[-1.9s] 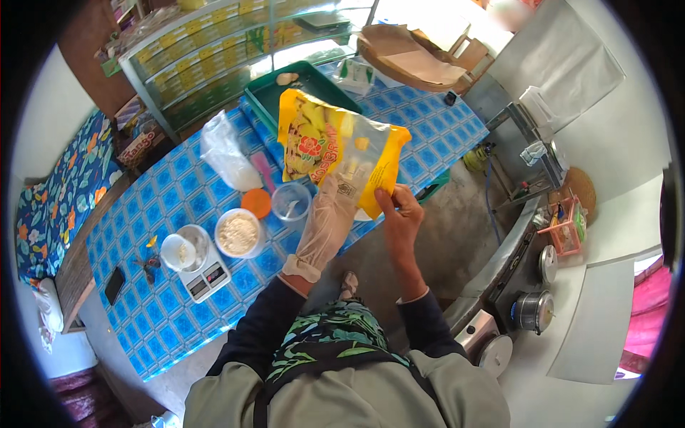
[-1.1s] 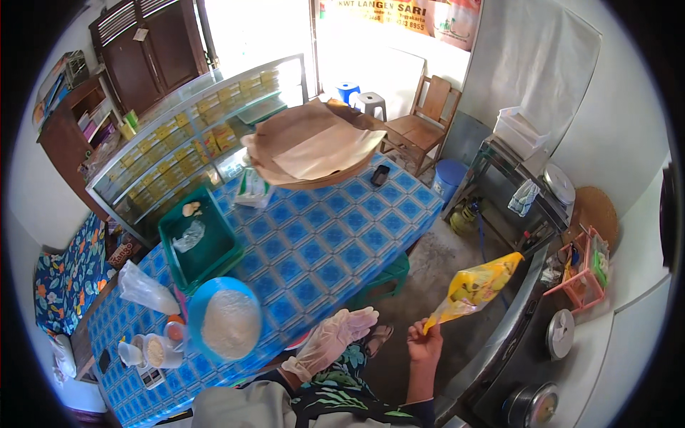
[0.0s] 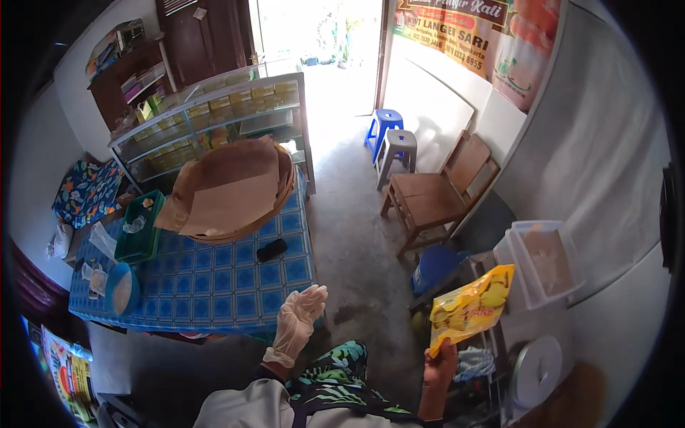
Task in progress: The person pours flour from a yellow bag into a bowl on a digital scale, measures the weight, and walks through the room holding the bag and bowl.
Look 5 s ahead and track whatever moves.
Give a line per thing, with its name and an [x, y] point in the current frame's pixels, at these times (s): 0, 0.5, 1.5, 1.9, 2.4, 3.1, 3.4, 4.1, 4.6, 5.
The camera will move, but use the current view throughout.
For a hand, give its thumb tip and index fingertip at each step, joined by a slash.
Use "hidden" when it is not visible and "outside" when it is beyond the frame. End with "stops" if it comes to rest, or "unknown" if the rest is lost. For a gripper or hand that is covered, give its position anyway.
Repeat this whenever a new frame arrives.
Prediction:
yellow plastic bag: [470, 307] [437, 208] [391, 101] [360, 80] [329, 73] [333, 64] [332, 63] [298, 53] [305, 49] [329, 49]
left hand: [297, 292]/[316, 289] [330, 238]/[343, 233] [331, 118]/[339, 118] [317, 104]/[323, 104] [311, 95]/[314, 96] [314, 86]/[315, 88] [313, 81]/[314, 83] [318, 92]/[316, 93] [310, 97]/[307, 99] [311, 88]/[311, 89]
right hand: [448, 339]/[447, 334] [435, 241]/[431, 240] [398, 119]/[396, 120] [363, 97]/[363, 93] [341, 86]/[340, 84] [344, 74]/[342, 74] [343, 69]/[342, 71] [316, 60]/[314, 61] [322, 55]/[320, 58] [340, 56]/[339, 58]

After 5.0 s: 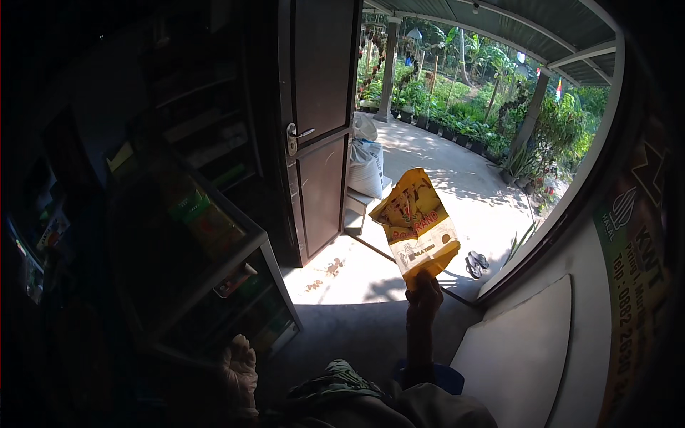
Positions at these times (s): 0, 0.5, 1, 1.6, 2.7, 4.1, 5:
yellow plastic bag: [416, 227] [434, 227] [443, 228] [449, 234] [438, 235] [366, 244] [378, 254]
left hand: [223, 348]/[234, 341] [231, 339]/[240, 330] [234, 328]/[242, 318] [242, 320]/[250, 311] [234, 322]/[243, 312] [201, 349]/[208, 337] [212, 338]/[218, 330]
right hand: [423, 273]/[418, 275] [440, 271]/[434, 271] [444, 271]/[442, 269] [449, 276]/[444, 276] [442, 277]/[437, 280] [378, 292]/[375, 292] [387, 298]/[383, 296]

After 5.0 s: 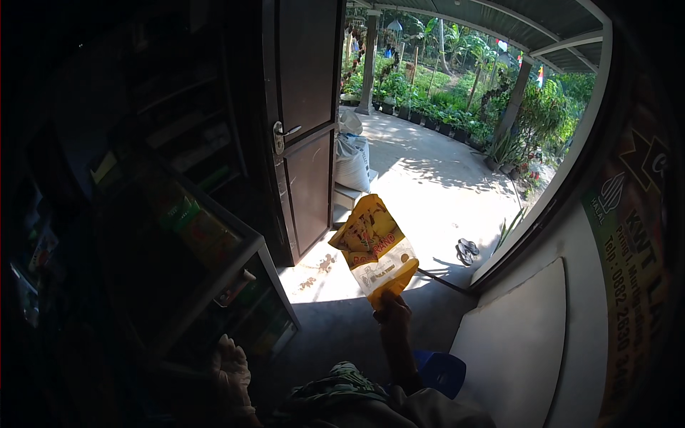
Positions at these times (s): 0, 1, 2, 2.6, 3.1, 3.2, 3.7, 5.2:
yellow plastic bag: [375, 248] [382, 245] [389, 238] [380, 238] [387, 242] [388, 241] [379, 241] outside
left hand: [216, 349]/[221, 339] [227, 342]/[233, 333] [232, 342]/[237, 331] [234, 341]/[239, 328] [235, 340]/[240, 329] [236, 339]/[241, 328] [236, 344]/[242, 332] outside
right hand: [387, 292]/[383, 290] [396, 286]/[391, 285] [403, 281]/[397, 282] [396, 279]/[391, 279] [401, 283]/[395, 284] [403, 281]/[397, 283] [398, 280]/[392, 281] [181, 427]/[180, 425]

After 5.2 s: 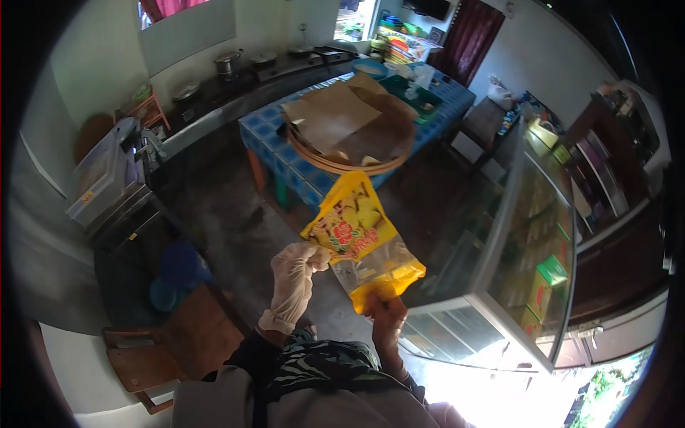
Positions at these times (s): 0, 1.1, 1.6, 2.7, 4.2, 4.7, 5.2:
yellow plastic bag: [361, 241] [208, 111] [225, 72] [358, 51] [406, 63] [337, 79] [341, 75]
left hand: [309, 244]/[315, 253] [179, 117]/[192, 113] [206, 68]/[214, 68] [332, 47]/[339, 60] [405, 61]/[407, 66] [404, 61]/[402, 68] [385, 77]/[397, 76]
right hand: [373, 294]/[372, 289] [229, 128]/[229, 129] [227, 96]/[227, 97] [334, 52]/[337, 57] [390, 56]/[392, 58] [331, 77]/[333, 81] [335, 69]/[332, 74]

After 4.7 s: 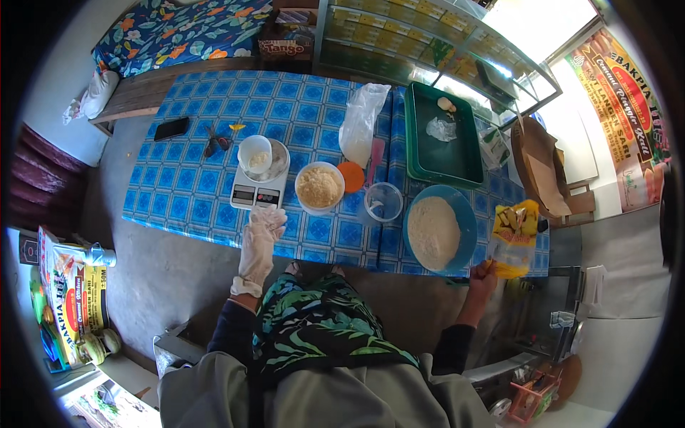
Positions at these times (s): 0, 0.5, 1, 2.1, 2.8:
yellow plastic bag: [514, 239] [496, 248] stops
left hand: [254, 210]/[273, 208] [302, 242]/[280, 219] [263, 260]/[237, 247] [250, 202]/[260, 202] [295, 193]/[298, 175]
right hand: [500, 261]/[492, 258] [488, 273]/[489, 271] [333, 250]/[338, 221] [325, 209]/[325, 201] [359, 194]/[358, 189]

